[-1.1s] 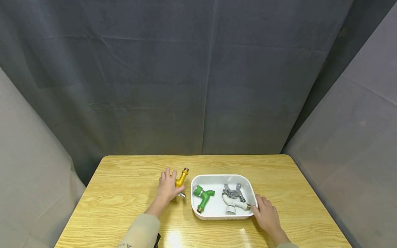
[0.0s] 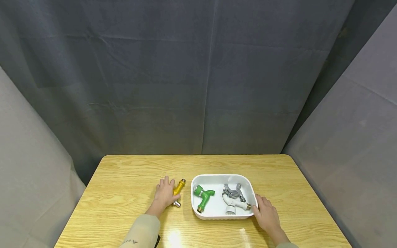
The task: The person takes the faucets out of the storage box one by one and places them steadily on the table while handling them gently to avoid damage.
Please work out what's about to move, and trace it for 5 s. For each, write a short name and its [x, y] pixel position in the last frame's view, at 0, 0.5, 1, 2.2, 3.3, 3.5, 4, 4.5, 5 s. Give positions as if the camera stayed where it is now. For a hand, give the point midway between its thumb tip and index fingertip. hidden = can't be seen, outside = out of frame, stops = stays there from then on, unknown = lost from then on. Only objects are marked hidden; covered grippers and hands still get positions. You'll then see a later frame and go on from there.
left hand: [183, 186] [184, 187] [184, 187] [205, 181] [215, 191] stops

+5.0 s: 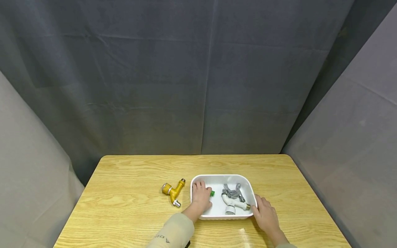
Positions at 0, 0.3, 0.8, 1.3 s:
green faucet: [206, 196] [206, 195] [211, 193] [209, 188]
left hand: [215, 194] [216, 194] [221, 191] [219, 186]

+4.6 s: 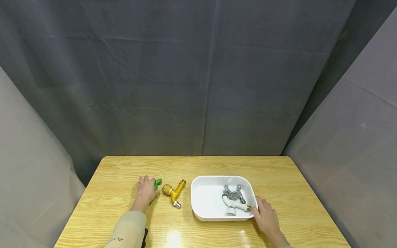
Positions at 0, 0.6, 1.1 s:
left hand: [164, 183] [164, 182] [175, 169]

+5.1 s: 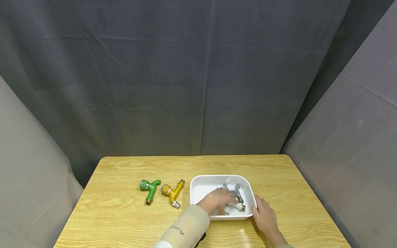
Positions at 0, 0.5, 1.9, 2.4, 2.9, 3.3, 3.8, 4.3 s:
white faucet: [229, 205] [226, 200] [202, 185] [191, 189] [182, 199] [175, 207] [171, 214] [172, 218]
left hand: [236, 207] [233, 205] [211, 190] [200, 194] [192, 203] [185, 211] [182, 218] [183, 222]

